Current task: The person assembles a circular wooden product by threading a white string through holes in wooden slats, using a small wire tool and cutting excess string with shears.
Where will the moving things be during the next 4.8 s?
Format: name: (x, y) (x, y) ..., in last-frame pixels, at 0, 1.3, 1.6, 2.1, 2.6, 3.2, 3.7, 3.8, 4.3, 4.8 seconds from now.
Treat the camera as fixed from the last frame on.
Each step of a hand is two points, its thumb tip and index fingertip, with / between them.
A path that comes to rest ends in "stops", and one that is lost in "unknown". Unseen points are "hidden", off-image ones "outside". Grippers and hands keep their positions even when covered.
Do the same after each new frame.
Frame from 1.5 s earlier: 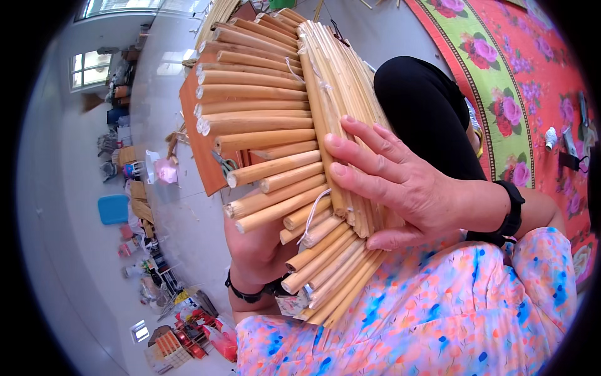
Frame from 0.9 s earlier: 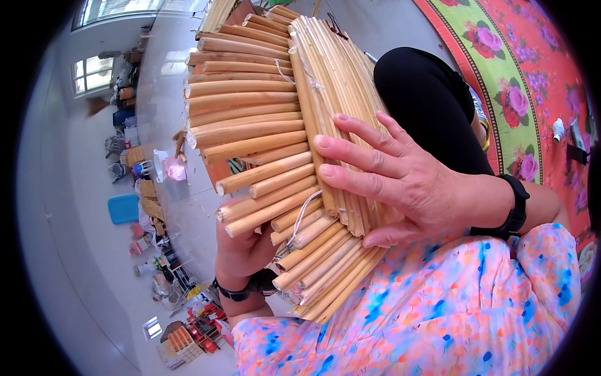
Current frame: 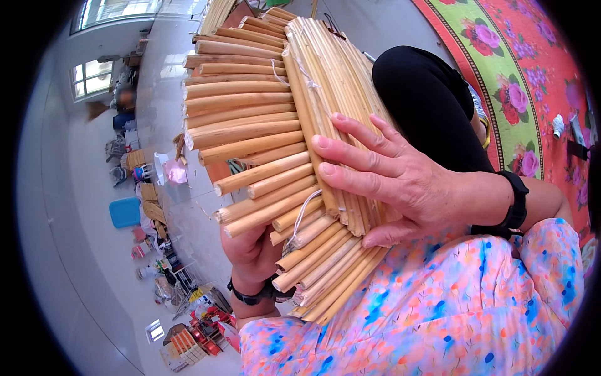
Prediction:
round tray of wooden sticks: (299, 155) hidden (298, 158) (295, 156) (297, 153) (298, 159) (300, 161) (309, 151) (333, 145) (252, 163)
white string with needle: (300, 212) (304, 207) (303, 208) (303, 201) (295, 201) (295, 202) (307, 202) (303, 195) (322, 168) (322, 168)
left hand: (282, 220)/(283, 200) (294, 208)/(287, 176) (289, 205)/(281, 173) (291, 208)/(282, 173) (292, 206)/(276, 167) (298, 222)/(275, 182) (301, 211)/(271, 171) (293, 208)/(260, 163) (261, 72)/(273, 55) (189, 249)/(180, 199)

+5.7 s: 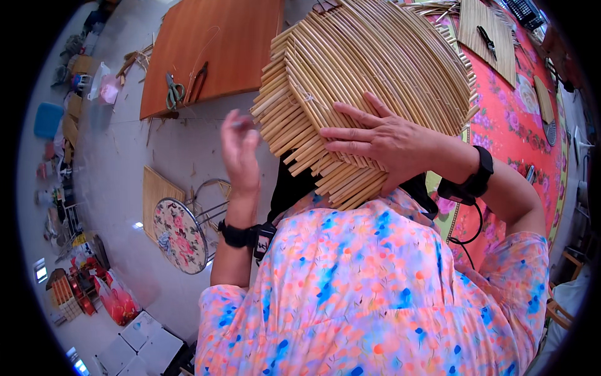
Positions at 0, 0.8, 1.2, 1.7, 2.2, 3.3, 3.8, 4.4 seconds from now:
round tray of wooden sticks: (366, 94) (366, 95) (362, 88) (363, 83) (368, 79) (367, 98) stops
dark red-handled pliers: (198, 82) (198, 82) (198, 82) (198, 82) (198, 82) (294, 155) (254, 159) (283, 176)
left hand: (246, 130)/(235, 109) (332, 157)/(330, 151) (330, 165)/(334, 153) (227, 92)/(226, 89) (214, 90)/(205, 87) (276, 175)/(272, 169) (234, 191)/(239, 194) (260, 201)/(275, 188)
right hand: (384, 196)/(328, 144) (377, 186)/(329, 144) (368, 176)/(336, 144) (371, 176)/(342, 140) (370, 178)/(346, 148) (359, 174)/(327, 144) (356, 173)/(330, 144) (357, 171)/(323, 142)

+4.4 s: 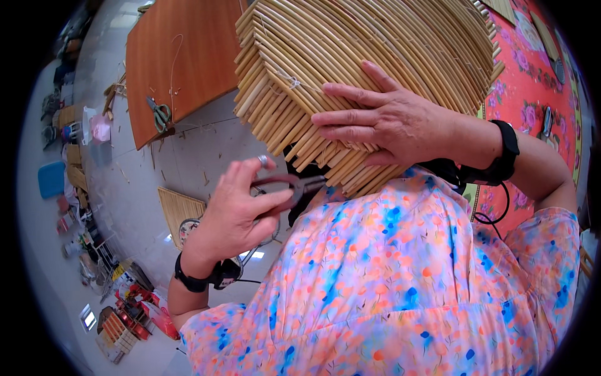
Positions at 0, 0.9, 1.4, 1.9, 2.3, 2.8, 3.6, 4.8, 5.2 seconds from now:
round tray of wooden sticks: (363, 75) (365, 76) (364, 77) (365, 78) (368, 73) (367, 75) (359, 47) (364, 66) (366, 67)
dark red-handled pliers: (291, 188) (310, 153) (308, 152) (308, 153) (303, 156) (310, 150) (238, 142) (192, 76) (192, 76)
left hand: (275, 218)/(286, 201) (285, 169)/(295, 157) (282, 170)/(290, 156) (283, 168)/(279, 166) (279, 172)/(276, 170) (285, 166)/(282, 165) (214, 152)/(215, 148) (293, 125)/(292, 108) (313, 134)/(309, 129)

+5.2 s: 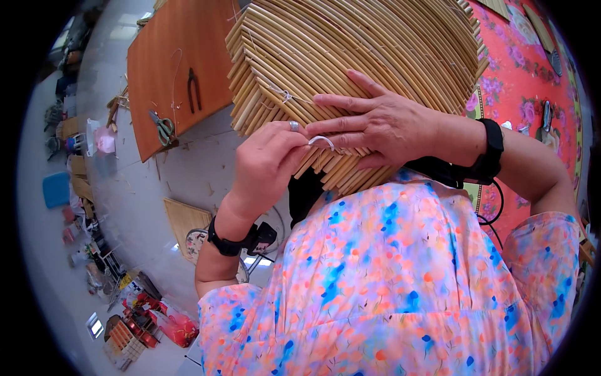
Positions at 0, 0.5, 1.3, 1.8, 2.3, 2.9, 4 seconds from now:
round tray of wooden sticks: (355, 77) (358, 75) (356, 77) (354, 73) (350, 79) (352, 70) outside
white string with needle: (321, 139) (300, 130) (294, 124) (286, 109) (289, 110) (298, 103) (397, 140)
left hand: (306, 147)/(301, 142) (276, 75)/(273, 81) (258, 35)/(267, 33) (259, 29)/(263, 32) (251, 61)/(253, 64) (244, 66)/(249, 68) (262, 181)/(256, 179)
right hand: (363, 163)/(330, 146) (362, 160)/(323, 144) (363, 164)/(327, 145) (365, 162)/(326, 138) (388, 145)/(370, 112) (408, 145)/(399, 133) (508, 1)/outside

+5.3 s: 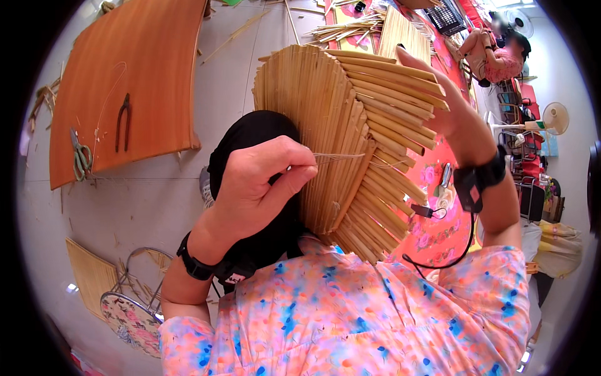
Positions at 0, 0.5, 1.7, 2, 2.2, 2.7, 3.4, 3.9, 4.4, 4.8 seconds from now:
round tray of wooden sticks: (343, 136) (344, 141) (349, 143) (350, 140) (352, 138) (359, 135) (358, 137) (335, 147) (311, 156) (307, 148)
white string with needle: (338, 156) (326, 161) (336, 165) (346, 164) (345, 161) (348, 166) (352, 166) (307, 172) (311, 169) (315, 167)
left hand: (306, 171)/(307, 171) (331, 220)/(328, 216) (329, 226)/(326, 224) (311, 177)/(309, 174) (312, 170)/(320, 162) (307, 175)/(322, 165) (308, 178)/(326, 165) (278, 168)/(296, 161) (242, 161)/(242, 156) (252, 165)/(263, 153)
right hand: (423, 75)/(385, 78) (462, 190)/(408, 149) (393, 224)/(394, 171) (390, 223)/(393, 169) (387, 225)/(385, 173) (398, 217)/(385, 183) (400, 216)/(383, 182) (379, 238)/(353, 174) (334, 211)/(323, 166) (337, 201)/(326, 157)

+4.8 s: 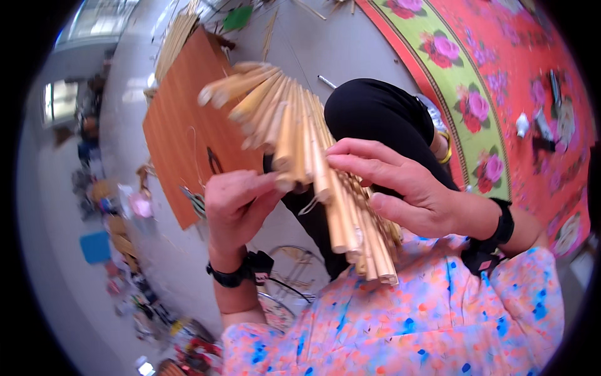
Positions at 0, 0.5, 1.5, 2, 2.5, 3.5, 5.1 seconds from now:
round tray of wooden sticks: (310, 160) (362, 129) (368, 105) (350, 136) (312, 157) (305, 158) (317, 161)
left hand: (280, 188)/(279, 178) (306, 189)/(308, 175) (309, 180)/(317, 166) (306, 180)/(313, 169) (284, 187)/(286, 178) (287, 187)/(281, 185) (299, 175)/(297, 173)
right hand: (372, 198)/(333, 159) (407, 202)/(370, 163) (414, 220)/(380, 181) (387, 199)/(348, 167) (364, 186)/(328, 158) (348, 190)/(324, 164) (365, 212)/(333, 153)

